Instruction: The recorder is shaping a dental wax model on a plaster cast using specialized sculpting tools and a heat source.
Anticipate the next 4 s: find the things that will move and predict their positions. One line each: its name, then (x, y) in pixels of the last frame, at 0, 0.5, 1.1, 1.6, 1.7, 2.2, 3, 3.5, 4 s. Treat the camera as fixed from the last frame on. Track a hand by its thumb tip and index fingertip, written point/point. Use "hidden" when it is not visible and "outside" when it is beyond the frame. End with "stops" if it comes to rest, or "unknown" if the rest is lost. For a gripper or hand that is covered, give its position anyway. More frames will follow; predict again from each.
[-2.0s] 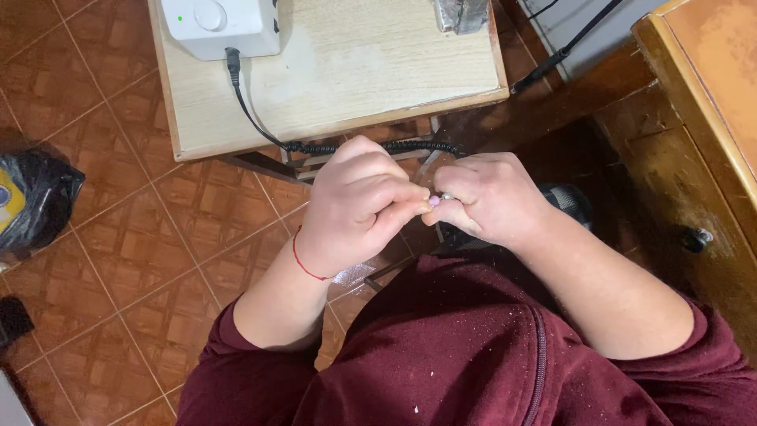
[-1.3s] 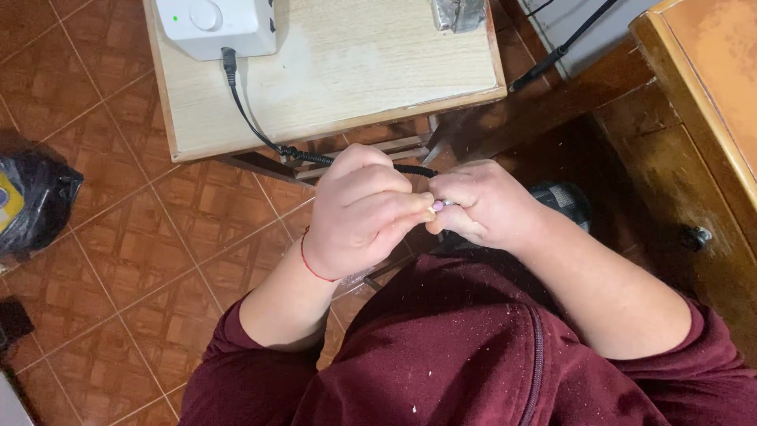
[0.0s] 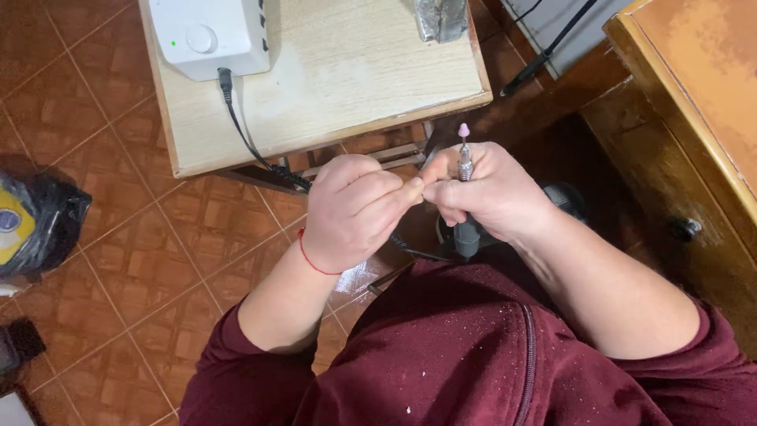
dark rotary handpiece with pink bur: (466, 207) (502, 147) (507, 169) (303, 69) (278, 70) (286, 94) (286, 94) hidden hidden
small white denture tooth: (421, 189) hidden hidden hidden hidden hidden hidden hidden outside
left hand: (415, 197)/(421, 183) (300, 77)/(296, 74) (382, 144)/(374, 145) (330, 108)/(325, 112) (300, 102)/(297, 103) (577, 270)/(600, 249) outside outside outside
right hand: (433, 193)/(424, 189) (478, 156)/(501, 127) (463, 137)/(489, 117) (490, 162)/(513, 113) (501, 162)/(490, 107) (451, 212)/(447, 179) outside outside outside

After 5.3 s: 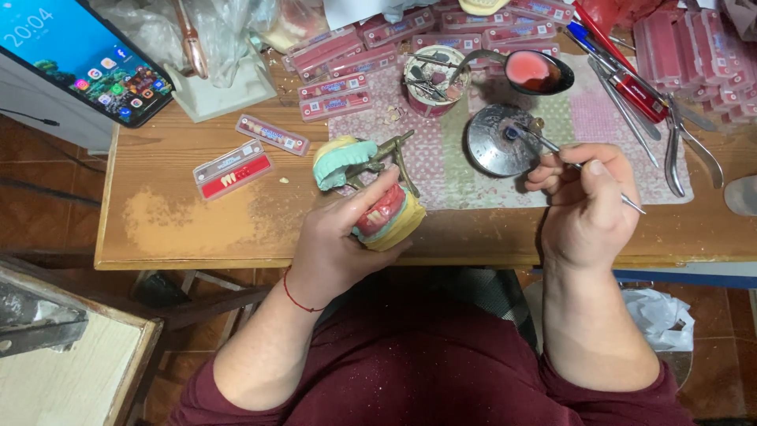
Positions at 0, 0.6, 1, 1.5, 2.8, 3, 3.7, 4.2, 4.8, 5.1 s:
metal wax sculpting tool: (577, 166) (577, 168) (576, 168) (578, 168) (432, 258) (429, 257) (426, 261) (427, 263) (435, 255) (438, 254)
right hand: (598, 164)/(573, 160) (599, 165)/(576, 160) (598, 167)/(574, 161) (599, 168)/(574, 163) (424, 248)/(434, 248) (423, 249)/(432, 249) (419, 252)/(430, 251) (420, 252)/(430, 254) (427, 253)/(437, 252) (431, 252)/(437, 252)

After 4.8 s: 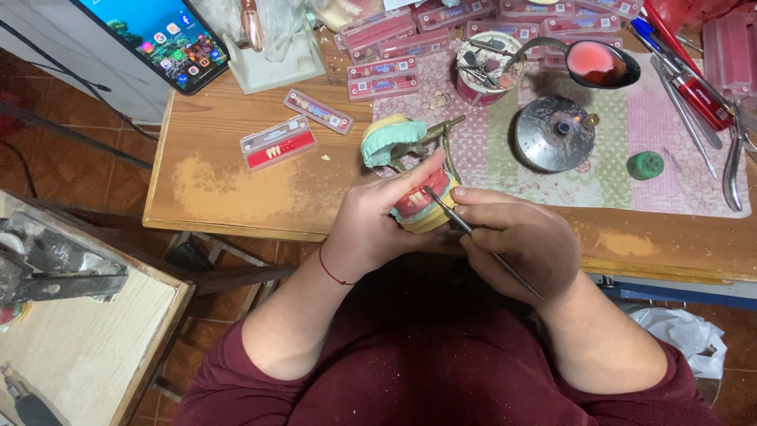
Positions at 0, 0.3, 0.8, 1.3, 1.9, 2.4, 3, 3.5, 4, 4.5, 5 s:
small white denture tooth: (325, 157) (325, 157) (325, 157) (325, 157) (325, 157) (325, 157) hidden hidden hidden (444, 163) (444, 180)
metal wax sculpting tool: (480, 239) (482, 238) (480, 246) (483, 242) (693, 115) outside (611, 167) (609, 177) (618, 171) stops
articulator with plaster casts and wax denture: (409, 173) (409, 173) (409, 172) (410, 173) (421, 169) (426, 163) (416, 167) stops
left hand: (440, 226)/(441, 153) (439, 227)/(441, 152) (440, 224)/(440, 153) (441, 224)/(442, 153) (430, 223)/(452, 157) (421, 222)/(461, 161) (365, 209)/(353, 155) (319, 179)/(318, 171) (402, 216)/(408, 208) (424, 201)/(445, 176) (423, 237)/(401, 152)
right hand: (465, 240)/(478, 238) (469, 240)/(477, 239) (462, 245)/(476, 247) (467, 241)/(478, 239) (664, 106)/(687, 102) (720, 131)/(730, 119) (630, 184)/(631, 178) (647, 209)/(644, 198) (466, 227)/(472, 208) (453, 178)/(460, 165) (453, 184)/(441, 177)

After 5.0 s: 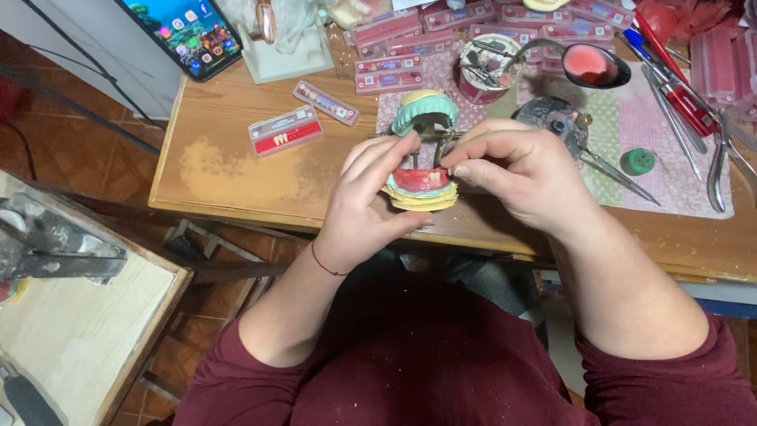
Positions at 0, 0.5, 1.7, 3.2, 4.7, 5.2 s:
left hand: (429, 222)/(413, 136) (430, 209)/(417, 133) (433, 205)/(422, 134) (430, 200)/(427, 139) stops
right hand: (461, 171)/(450, 164) (448, 177)/(440, 163) (449, 175)/(446, 165) (453, 173)/(454, 165) (448, 180)/(450, 170) (459, 177)/(454, 164)

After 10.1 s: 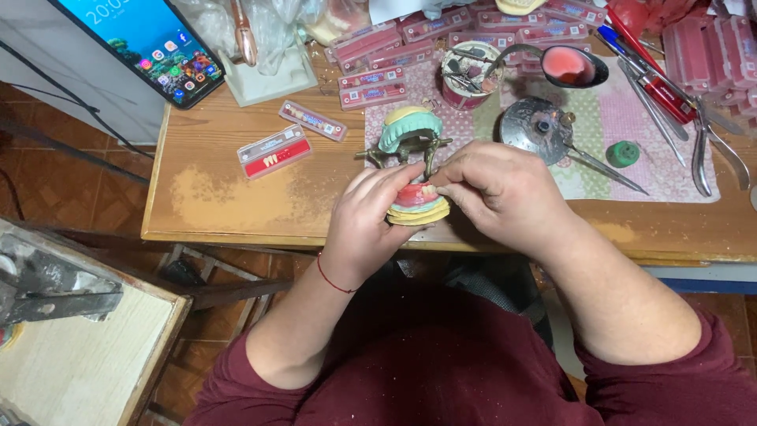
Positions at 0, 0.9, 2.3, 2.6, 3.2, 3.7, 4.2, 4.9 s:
small white denture tooth: (432, 189) (438, 184) (443, 210) (436, 213) stops
articulator with plaster casts and wax denture: (414, 166) (416, 165) (424, 196) (419, 199) stops
left hand: (425, 216)/(420, 164) (419, 226)/(373, 152) (442, 226)/(427, 157) stops
right hand: (444, 189)/(442, 181) (464, 194)/(463, 144) (424, 238)/(450, 165) (426, 231)/(455, 203) (424, 236)/(444, 212) (421, 236)/(446, 216) (419, 239)/(452, 212) (422, 234)/(446, 209)

